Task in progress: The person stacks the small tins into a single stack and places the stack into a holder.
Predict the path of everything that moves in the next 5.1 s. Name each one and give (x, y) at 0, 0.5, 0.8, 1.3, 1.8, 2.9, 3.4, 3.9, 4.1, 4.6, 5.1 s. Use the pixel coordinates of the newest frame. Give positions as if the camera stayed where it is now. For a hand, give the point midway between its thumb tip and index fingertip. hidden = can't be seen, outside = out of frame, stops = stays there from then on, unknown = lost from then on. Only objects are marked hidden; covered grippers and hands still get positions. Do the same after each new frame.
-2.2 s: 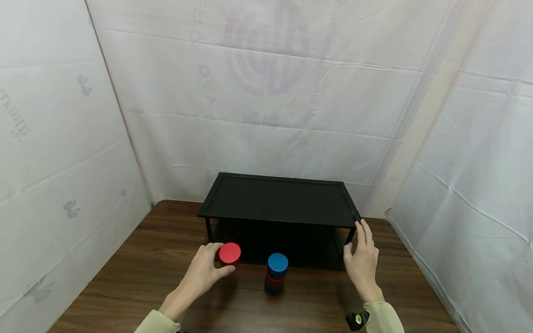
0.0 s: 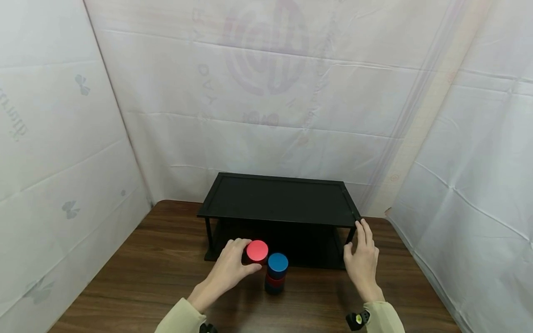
red round tin: (257, 253) (263, 252) (269, 253) (276, 255) stops
left hand: (250, 256) (257, 256) (262, 257) (270, 258) (271, 259) (272, 257) (272, 258) (271, 258) (270, 259) (260, 264) (259, 271)
right hand: (348, 233) (348, 233) (348, 233) (348, 233) (348, 233) (348, 233) (348, 234) (347, 234) (347, 234) (341, 239) (299, 264)

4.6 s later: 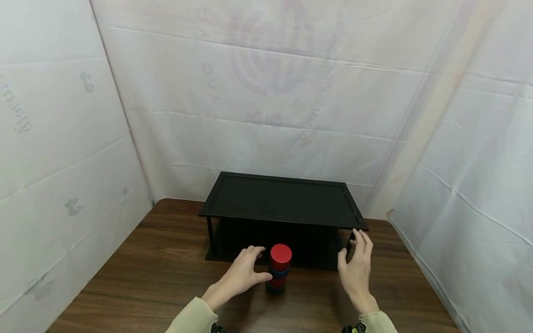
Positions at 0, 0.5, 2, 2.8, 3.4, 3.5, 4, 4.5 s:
left hand: (262, 264) (260, 272) (268, 282) stops
right hand: (343, 241) (301, 264) (270, 281) stops

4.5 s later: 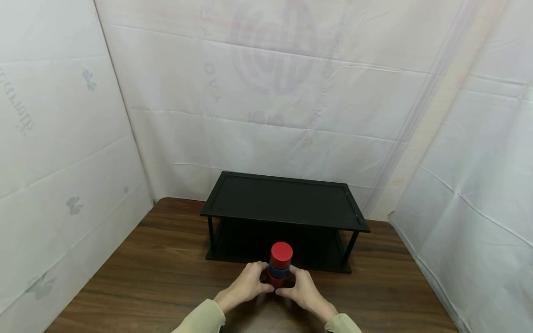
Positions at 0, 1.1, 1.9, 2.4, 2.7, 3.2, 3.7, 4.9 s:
red round tin: (281, 255) (283, 248) (283, 244) (285, 241) (284, 238) (285, 233) (286, 228) (287, 216)
stack of blue and red tins: (278, 277) (279, 272) (279, 268) (281, 265) (280, 263) (281, 258) (281, 254) (283, 242)
left hand: (267, 282) (268, 274) (269, 272) (269, 268) (269, 266) (269, 262) (270, 257) (272, 246)
right hand: (269, 281) (270, 273) (270, 271) (271, 269) (271, 267) (271, 262) (272, 258) (274, 248)

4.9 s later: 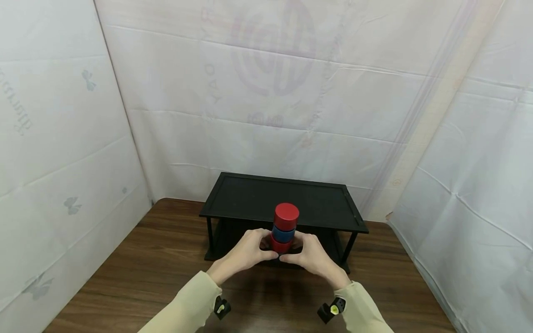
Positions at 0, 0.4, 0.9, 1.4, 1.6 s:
red round tin: (286, 216) (286, 211) (287, 204) (287, 197) (287, 196)
stack of blue and red tins: (282, 242) (282, 237) (283, 230) (283, 224) (283, 223)
left hand: (271, 247) (271, 242) (271, 235) (272, 230) (272, 229)
right hand: (273, 248) (274, 243) (274, 236) (275, 231) (274, 230)

